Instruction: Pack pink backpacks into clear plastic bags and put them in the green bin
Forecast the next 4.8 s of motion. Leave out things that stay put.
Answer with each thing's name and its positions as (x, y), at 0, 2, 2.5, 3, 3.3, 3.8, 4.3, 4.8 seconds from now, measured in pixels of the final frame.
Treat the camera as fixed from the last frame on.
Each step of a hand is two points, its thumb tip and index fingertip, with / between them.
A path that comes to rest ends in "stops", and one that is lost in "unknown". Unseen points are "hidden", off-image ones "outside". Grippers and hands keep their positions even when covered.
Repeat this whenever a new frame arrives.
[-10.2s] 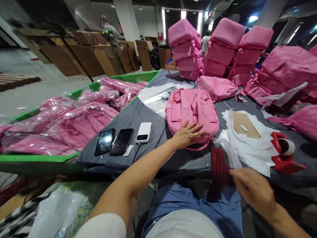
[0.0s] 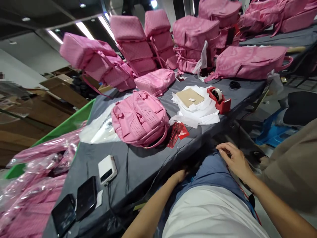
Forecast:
pink backpack: (140, 119) (127, 118) (130, 125) (134, 133) (135, 132) (151, 129) (154, 135) (156, 141)
left hand: (191, 171)/(190, 168) (161, 138)/(164, 140) unknown
right hand: (220, 149)/(216, 150) (166, 140)/(162, 142) unknown

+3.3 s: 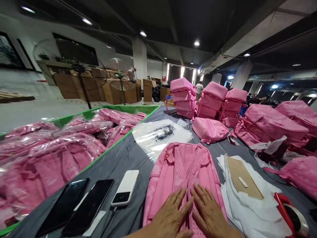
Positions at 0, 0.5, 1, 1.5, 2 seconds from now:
pink backpack: (184, 192) (186, 182) (187, 196) (187, 212) (187, 198)
left hand: (189, 227)/(192, 195) (179, 149)/(178, 143) (176, 156)/(180, 152) (176, 167)/(179, 166) (195, 166)/(188, 152)
right hand: (193, 211)/(189, 190) (194, 151)/(193, 144) (196, 161)/(194, 152) (195, 168)/(193, 166) (192, 156)/(192, 154)

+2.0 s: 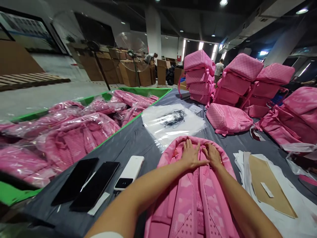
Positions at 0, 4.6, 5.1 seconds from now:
pink backpack: (193, 195) hidden (197, 174)

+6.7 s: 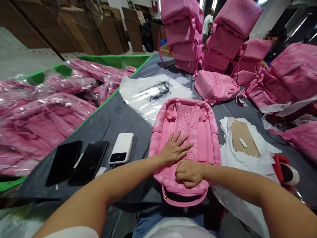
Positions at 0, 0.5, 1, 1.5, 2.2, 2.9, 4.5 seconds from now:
pink backpack: (185, 147) (189, 172) (192, 147) (188, 139) (184, 141) (189, 162) (189, 162)
clear plastic bag: (155, 95) (155, 95) (155, 95) (158, 96) (150, 89) (145, 122) (142, 150)
left hand: (187, 153)/(194, 144) (191, 196)/(197, 165) (198, 144)/(194, 128) (194, 142)/(192, 121) (195, 141)/(193, 126) (158, 141)/(158, 145) (98, 183)/(111, 174)
right hand: (181, 184)/(179, 182) (200, 136)/(194, 127) (200, 117)/(199, 113) (166, 113)/(170, 112) (171, 90)/(174, 96) (163, 150)/(159, 149) (181, 148)/(168, 150)

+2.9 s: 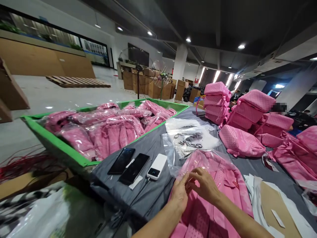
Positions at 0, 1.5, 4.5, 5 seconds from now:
pink backpack: (215, 198) (215, 198) (207, 230) (210, 215)
clear plastic bag: (191, 151) (182, 171) (208, 224) (213, 218)
left hand: (190, 170)/(188, 174) (143, 187)/(150, 185) (147, 227)/(144, 230) unknown
right hand: (190, 181)/(188, 178) (205, 186)/(194, 183) unknown

